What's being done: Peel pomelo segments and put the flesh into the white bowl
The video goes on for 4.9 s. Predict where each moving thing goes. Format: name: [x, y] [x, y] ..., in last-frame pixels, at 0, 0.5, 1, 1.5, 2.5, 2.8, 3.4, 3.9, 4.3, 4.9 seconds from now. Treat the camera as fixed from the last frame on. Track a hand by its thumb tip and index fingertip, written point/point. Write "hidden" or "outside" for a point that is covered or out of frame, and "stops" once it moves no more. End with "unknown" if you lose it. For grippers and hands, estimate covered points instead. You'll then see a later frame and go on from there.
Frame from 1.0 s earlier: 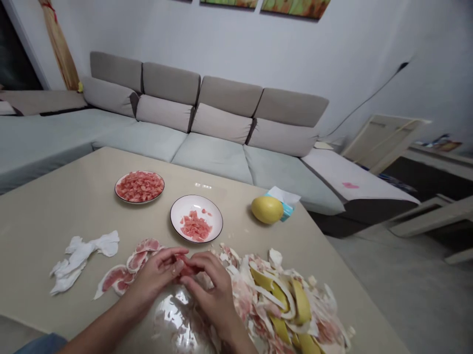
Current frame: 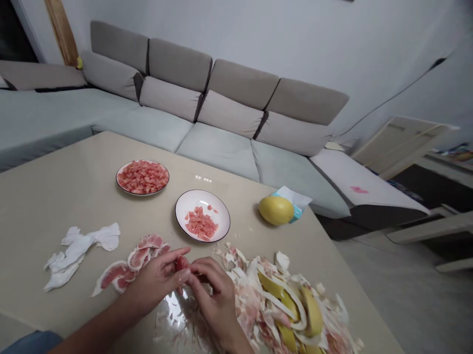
left hand: [190, 269]/[192, 248] [192, 282]/[196, 251] [192, 279]/[195, 253] [192, 277]/[187, 261] [192, 272]/[191, 244] [189, 264]/[186, 250] [186, 263]/[191, 256] [187, 259]/[191, 255] [189, 258]/[191, 255] [185, 255]/[188, 251]
right hand: [190, 275]/[186, 271] [192, 273]/[189, 274] [190, 270]/[189, 270] [194, 268]/[193, 270] [193, 267]/[191, 267] [192, 273]/[189, 268] [184, 276]/[195, 252] [192, 262]/[189, 256] [195, 260]/[188, 255] [197, 259]/[189, 252]

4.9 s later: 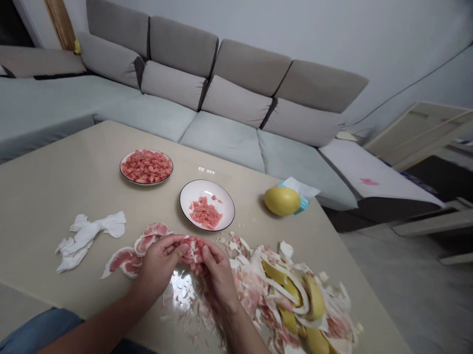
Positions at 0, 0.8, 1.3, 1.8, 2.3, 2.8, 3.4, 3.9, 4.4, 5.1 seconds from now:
pink pomelo segment: [193, 250] [192, 253] [216, 249] [200, 249] [187, 249] [191, 257] [200, 251] [197, 253] [193, 256] [197, 258]
left hand: [191, 242]/[193, 239] [191, 243]/[189, 243] [174, 231]/[174, 229] [181, 263]/[185, 267] [191, 248]/[192, 250] [192, 254]/[191, 250] [191, 248]/[187, 244] [190, 243]/[188, 255] [195, 258]/[192, 253] [195, 253]/[194, 251]
right hand: [203, 246]/[194, 240] [201, 251]/[199, 247] [216, 244]/[215, 241] [200, 250]/[200, 238] [196, 256]/[198, 240] [195, 256]/[197, 256] [203, 248]/[201, 239] [204, 252]/[199, 246] [197, 255]/[197, 253] [205, 251]/[198, 259]

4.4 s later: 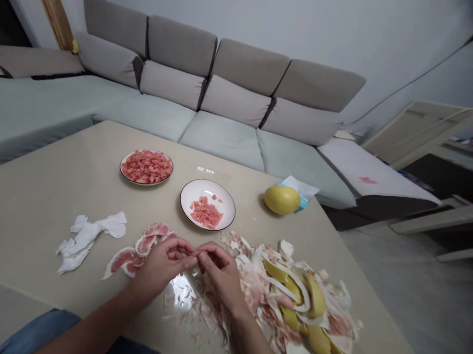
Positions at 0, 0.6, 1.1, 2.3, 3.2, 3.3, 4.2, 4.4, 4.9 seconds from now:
pink pomelo segment: [195, 256] [198, 257] [196, 257] [181, 253] [191, 255] [192, 254] [190, 256] [194, 258] [199, 262]
right hand: [199, 255]/[198, 253] [206, 250]/[200, 258] [206, 247]/[201, 253] [216, 222]/[217, 216] [201, 251]/[195, 255] [203, 249]/[198, 255] [223, 250]/[223, 255] [222, 252]/[216, 246] [207, 262]/[209, 270]

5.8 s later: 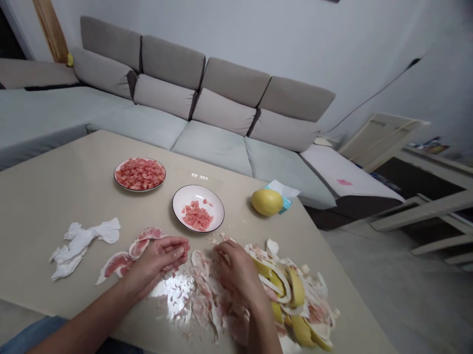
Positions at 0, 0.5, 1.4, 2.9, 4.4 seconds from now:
pink pomelo segment: [184, 251] [197, 208] hidden hidden hidden
small pink pomelo piece: hidden hidden [189, 254] [202, 245] [187, 260]
left hand: [185, 248]/[187, 242] [205, 208]/[202, 210] [190, 260]/[189, 250] [200, 213]/[203, 211] [188, 253]/[187, 250]
right hand: [220, 251]/[215, 253] [222, 236]/[220, 238] [189, 258]/[187, 254] [201, 244]/[200, 240] [193, 259]/[190, 249]

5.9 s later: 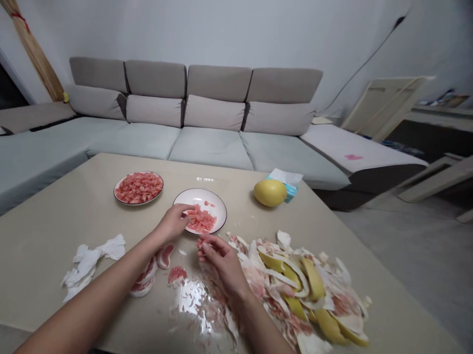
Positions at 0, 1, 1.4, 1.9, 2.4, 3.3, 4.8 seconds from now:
small pink pomelo piece: [202, 247] [187, 260] [186, 265] [185, 261] [181, 260] [184, 258] [182, 255]
left hand: [196, 217]/[198, 210] [187, 255]/[186, 252] [188, 256]/[187, 256] [187, 257]/[186, 256] [183, 256]/[183, 251] [188, 259]/[187, 252] [178, 256]/[177, 248]
right hand: [203, 244]/[200, 236] [191, 262]/[188, 255] [195, 263]/[189, 260] [191, 258]/[187, 260] [210, 234]/[201, 226] [196, 264]/[187, 258] [187, 267]/[188, 269]

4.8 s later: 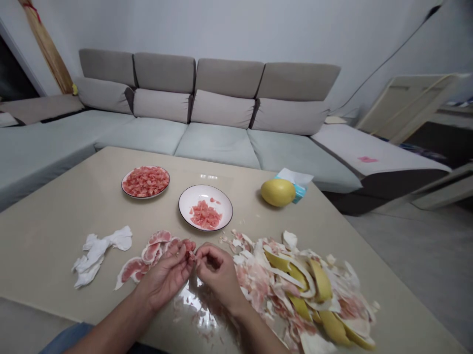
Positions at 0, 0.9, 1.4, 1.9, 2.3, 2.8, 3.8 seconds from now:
small pink pomelo piece: [189, 249] [185, 252] [182, 246] [191, 258] [193, 261] [187, 256] [195, 204]
left hand: [185, 250]/[184, 242] [186, 247]/[185, 242] [179, 245]/[180, 237] [190, 247]/[194, 253] [198, 257]/[196, 266] [188, 248]/[189, 246] [192, 197]/[202, 201]
right hand: [194, 261]/[195, 263] [196, 261]/[198, 264] [195, 261]/[198, 265] [204, 253]/[206, 259] [204, 251]/[207, 256] [217, 245]/[221, 254] [234, 232]/[228, 233]

